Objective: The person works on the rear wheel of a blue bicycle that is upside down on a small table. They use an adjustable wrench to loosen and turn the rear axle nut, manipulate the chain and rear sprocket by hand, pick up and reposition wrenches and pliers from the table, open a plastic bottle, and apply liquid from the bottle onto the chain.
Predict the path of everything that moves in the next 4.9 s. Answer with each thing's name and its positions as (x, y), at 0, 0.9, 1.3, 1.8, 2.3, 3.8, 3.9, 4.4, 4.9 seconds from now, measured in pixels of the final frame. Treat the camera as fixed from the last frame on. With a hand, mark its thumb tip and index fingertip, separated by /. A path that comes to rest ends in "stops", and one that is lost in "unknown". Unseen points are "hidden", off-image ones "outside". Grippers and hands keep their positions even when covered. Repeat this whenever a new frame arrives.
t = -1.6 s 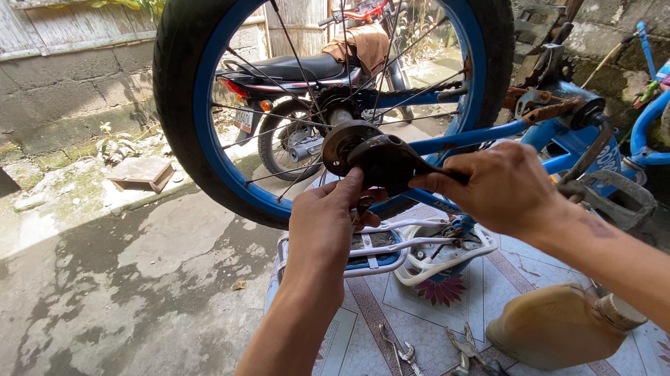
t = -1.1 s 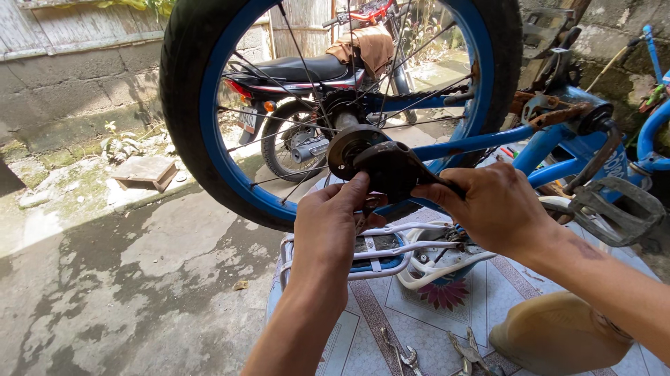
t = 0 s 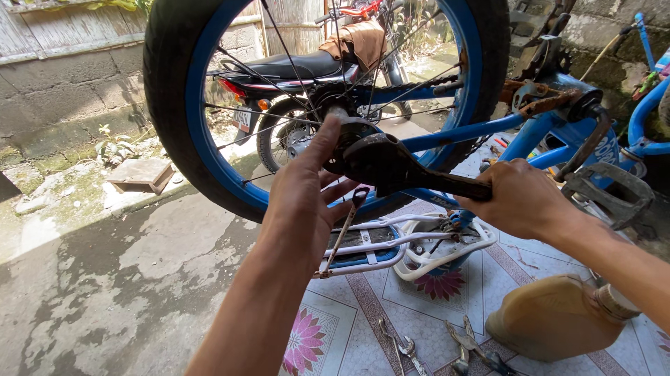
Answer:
large black adjustable wrench: (419, 175) (414, 176) (413, 182) (409, 187) (408, 184) (402, 175) (403, 175) (403, 174) (425, 166)
thin metal rack support rod with eyelet: (343, 230) (350, 205) (348, 209) (342, 226) (340, 232) (343, 226) (342, 226) (345, 220) (347, 213)
left hand: (330, 126)/(348, 147) (337, 120)/(350, 132) (339, 120)/(347, 135) (341, 121)/(345, 137) (334, 123)/(348, 133) (336, 126)/(350, 141) (335, 128)/(351, 139) (333, 125)/(351, 135) (326, 127)/(350, 142)
right hand: (460, 202)/(475, 202) (461, 193)/(474, 207) (451, 198)/(463, 207) (446, 203)/(461, 222) (444, 209)/(463, 223) (399, 191)/(407, 196) (399, 192)/(398, 187) (400, 188)/(413, 203) (421, 178)/(446, 198)

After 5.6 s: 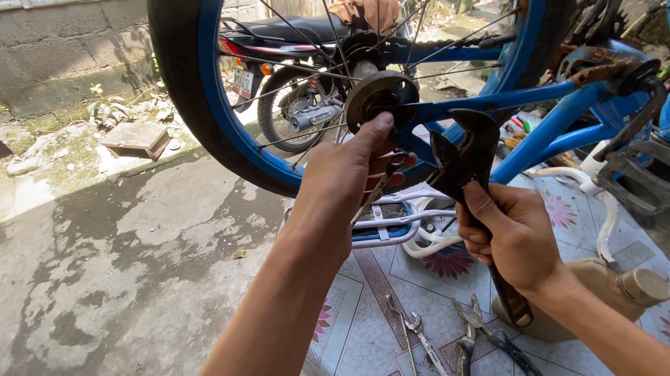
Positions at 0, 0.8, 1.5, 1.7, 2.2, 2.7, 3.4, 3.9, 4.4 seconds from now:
large black adjustable wrench: (479, 209) (485, 221) (523, 266) (523, 281) (535, 299) (543, 302) (542, 308) (511, 357) outside
thin metal rack support rod with eyelet: (374, 194) (379, 182) (383, 169) (383, 168) (383, 163) (378, 168) (374, 194) (363, 198) (363, 198)
left hand: (385, 124)/(397, 150) (398, 100)/(406, 131) (382, 183)/(365, 170) (393, 185)/(369, 167) (406, 175)/(382, 156) (405, 175)/(383, 159) (402, 192)/(376, 171) (420, 281)/(406, 265) (409, 314)/(401, 306)
right hand: (473, 183)/(463, 225) (467, 194)/(459, 236) (485, 199)/(476, 259) (478, 205)/(474, 265) (475, 211)/(467, 267) (478, 205)/(467, 264) (487, 226)/(486, 286) (469, 286)/(472, 341) (435, 345)/outside

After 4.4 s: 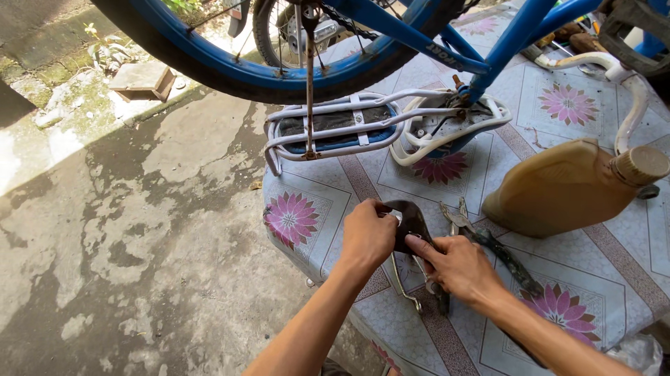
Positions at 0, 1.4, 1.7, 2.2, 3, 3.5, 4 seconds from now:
large black adjustable wrench: (445, 266) (445, 287) (433, 283) (444, 280) (427, 302) stops
offset ring spanner: (399, 280) (399, 280) (399, 280) (391, 266) (336, 177) (305, 165) (217, 139)
left hand: (388, 217)/(383, 211) (390, 222)/(390, 222) (394, 223)/(392, 224) (385, 217)/(367, 224) (365, 187)/(365, 205) (346, 178)/(348, 189) (302, 155)/(307, 183)
right hand: (410, 241)/(431, 275) (426, 233)/(421, 256) (415, 237)/(413, 253) (411, 243)/(428, 245) (364, 205)/(373, 204) (341, 204)/(350, 209) (302, 180)/(306, 186)

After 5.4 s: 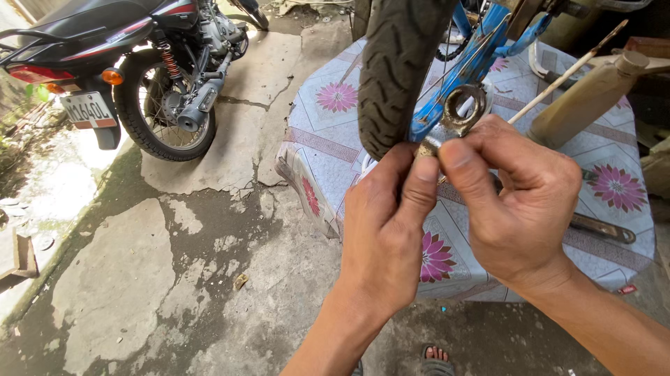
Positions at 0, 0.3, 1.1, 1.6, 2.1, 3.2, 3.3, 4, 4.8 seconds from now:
offset ring spanner: (445, 131) (361, 152) (302, 44) (327, 10) (328, 29) outside outside outside outside
left hand: (433, 154)/(431, 168) (351, 164)/(373, 188) (293, 45)/(337, 92) (309, 4)/(342, 46) (311, 22)/(336, 65) outside/(360, 23) outside/(370, 30) outside/(393, 11) outside/(388, 19)
right hand: (447, 146)/(444, 158) (442, 118)/(427, 130) (438, 56)/(428, 63) (416, 24)/(431, 3) (417, 16)/(417, 24) (426, 30)/(434, 32) (439, 30)/(447, 37) outside/(495, 3) outside

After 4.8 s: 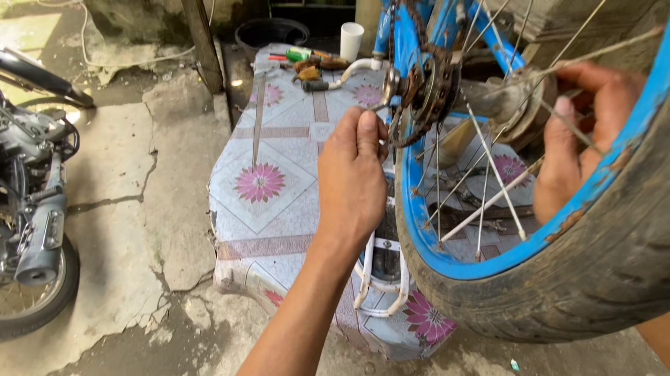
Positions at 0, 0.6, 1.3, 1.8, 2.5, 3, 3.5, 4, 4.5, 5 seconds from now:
offset ring spanner: (377, 107) (368, 104) (371, 103) (393, 102) (396, 106) (399, 100) (410, 101) (410, 101) stops
thin metal rack support rod with eyelet: (497, 196) (497, 196) (497, 196) (550, 182) (623, 162) hidden hidden hidden hidden hidden
left hand: (369, 111)/(378, 137) (364, 104)/(374, 138) (367, 102)/(380, 140) (389, 104)/(402, 139) (391, 105)/(403, 143) (395, 99)/(409, 137) (408, 100)/(407, 133) (412, 106)/(398, 123) (416, 98)/(401, 129) (411, 100)/(396, 169)
right hand: (569, 112)/(569, 93) (548, 116)/(552, 84) (589, 137)/(584, 102) (610, 109)/(576, 101) (586, 117)/(568, 117) (574, 131)/(576, 111) (568, 140)/(575, 136) (623, 117)/(584, 108) (614, 109)/(585, 88) (579, 125)/(567, 116)

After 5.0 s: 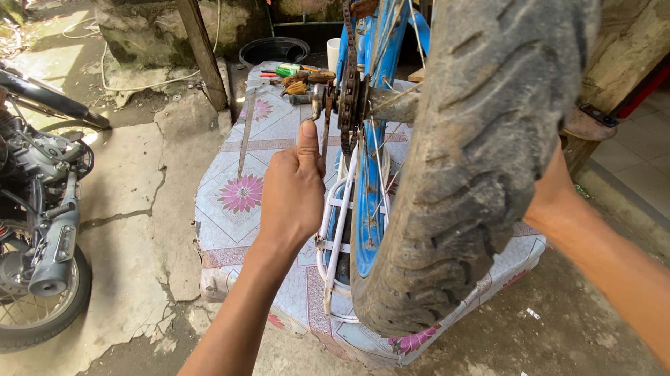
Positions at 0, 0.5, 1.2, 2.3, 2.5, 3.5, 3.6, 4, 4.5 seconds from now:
offset ring spanner: (312, 118) (301, 139) (299, 150) (299, 145) (300, 145) (311, 141) (311, 142) (310, 139) (303, 145)
thin metal rack support rod with eyelet: hidden hidden (498, 198) (465, 202) (463, 205) (484, 185) (482, 186) (482, 180) (482, 179)
left hand: (308, 122)/(311, 186) (296, 150)/(313, 202) (299, 161)/(314, 213) (299, 157)/(307, 211) (294, 157)/(307, 216) (312, 153)/(316, 220) (312, 155)/(318, 222) (311, 153)/(316, 217) (302, 157)/(307, 221)
right hand: (480, 135)/(476, 126) (513, 77)/(495, 84) (504, 42)/outside (466, 134)/(461, 129) (461, 132)/(456, 127) (473, 124)/(465, 127) (473, 123)/(465, 127) (472, 123)/(468, 128) (545, 114)/(481, 131)

